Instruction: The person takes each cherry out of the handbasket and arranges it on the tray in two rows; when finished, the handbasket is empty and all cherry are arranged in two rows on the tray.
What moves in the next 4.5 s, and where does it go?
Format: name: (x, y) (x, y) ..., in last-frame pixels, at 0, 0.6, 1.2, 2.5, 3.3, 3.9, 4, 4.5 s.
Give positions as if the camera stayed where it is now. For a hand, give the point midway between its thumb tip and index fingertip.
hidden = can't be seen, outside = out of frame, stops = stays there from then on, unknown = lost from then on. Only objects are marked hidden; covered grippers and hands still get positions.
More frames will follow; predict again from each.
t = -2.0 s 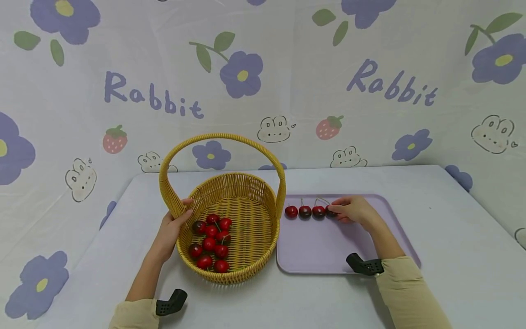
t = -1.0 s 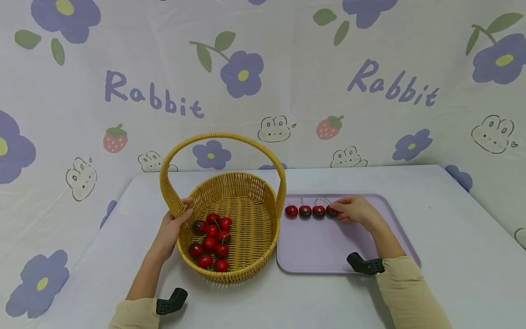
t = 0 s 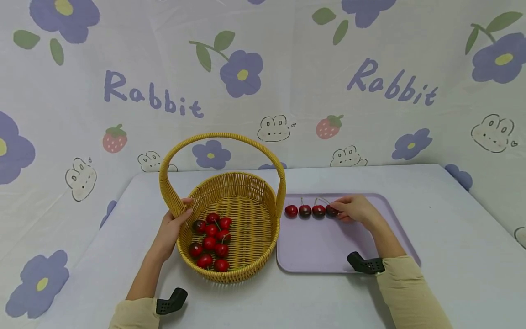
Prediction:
right hand: (330, 202) (338, 186) (322, 185) (248, 232) (229, 252) (226, 257) (226, 258) (222, 251)

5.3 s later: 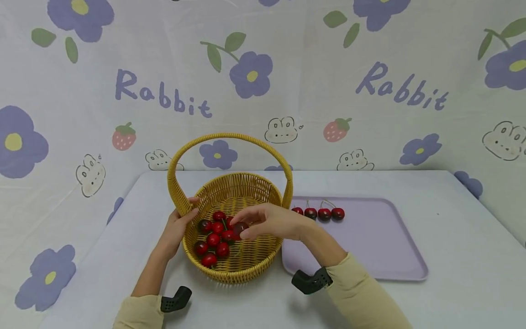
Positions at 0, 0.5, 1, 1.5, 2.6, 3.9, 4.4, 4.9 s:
dark red cherry: (241, 230) (267, 228) (297, 232) (322, 210) (351, 211) stops
right hand: (245, 223) (268, 222) (296, 227) (319, 206) (345, 203) (346, 202) (345, 206) (350, 201)

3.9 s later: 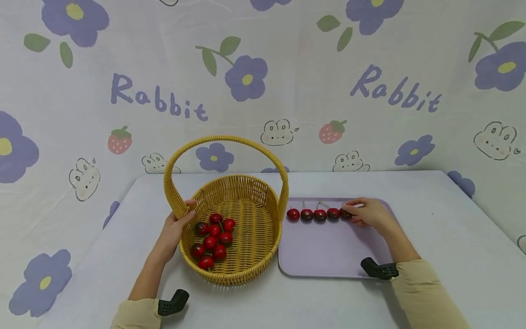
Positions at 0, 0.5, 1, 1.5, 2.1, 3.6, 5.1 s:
right hand: (342, 203) (341, 206) (346, 202) (341, 193) (310, 202) (236, 223) (227, 251)

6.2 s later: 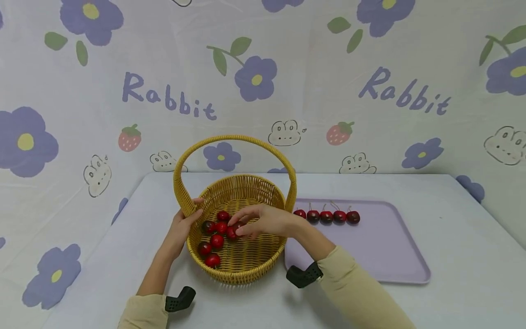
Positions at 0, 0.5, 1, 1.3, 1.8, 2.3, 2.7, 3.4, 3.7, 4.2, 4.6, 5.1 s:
dark red cherry: (235, 229) (254, 228) (279, 225) (301, 222) (329, 217) (348, 215) (361, 211) (370, 216) stops
right hand: (242, 222) (257, 220) (278, 220) (299, 219) (325, 210) (342, 205) (355, 203) (362, 208) (361, 211) (361, 209) stops

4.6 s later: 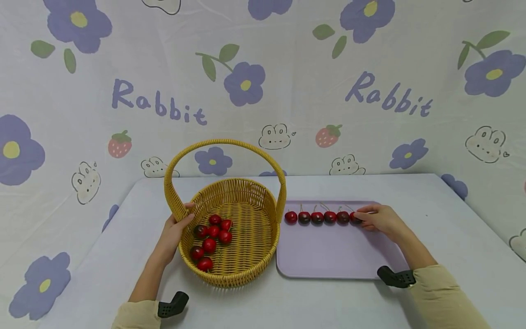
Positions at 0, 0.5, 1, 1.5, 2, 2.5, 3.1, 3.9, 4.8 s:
right hand: (351, 210) (353, 207) (351, 198) (324, 203) (296, 213) (267, 217) (243, 222) (220, 236) (211, 254)

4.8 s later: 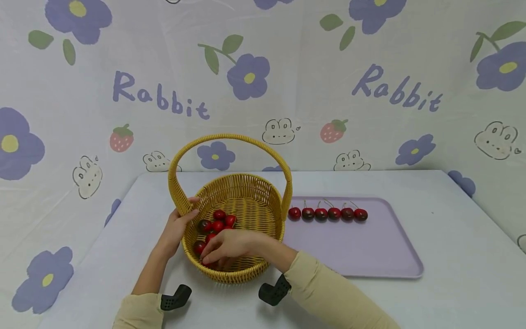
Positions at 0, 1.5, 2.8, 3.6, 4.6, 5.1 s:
dark red cherry: (210, 261) (247, 226) (332, 224) (374, 212) stops
right hand: (214, 251) (250, 220) (330, 217) (369, 204) stops

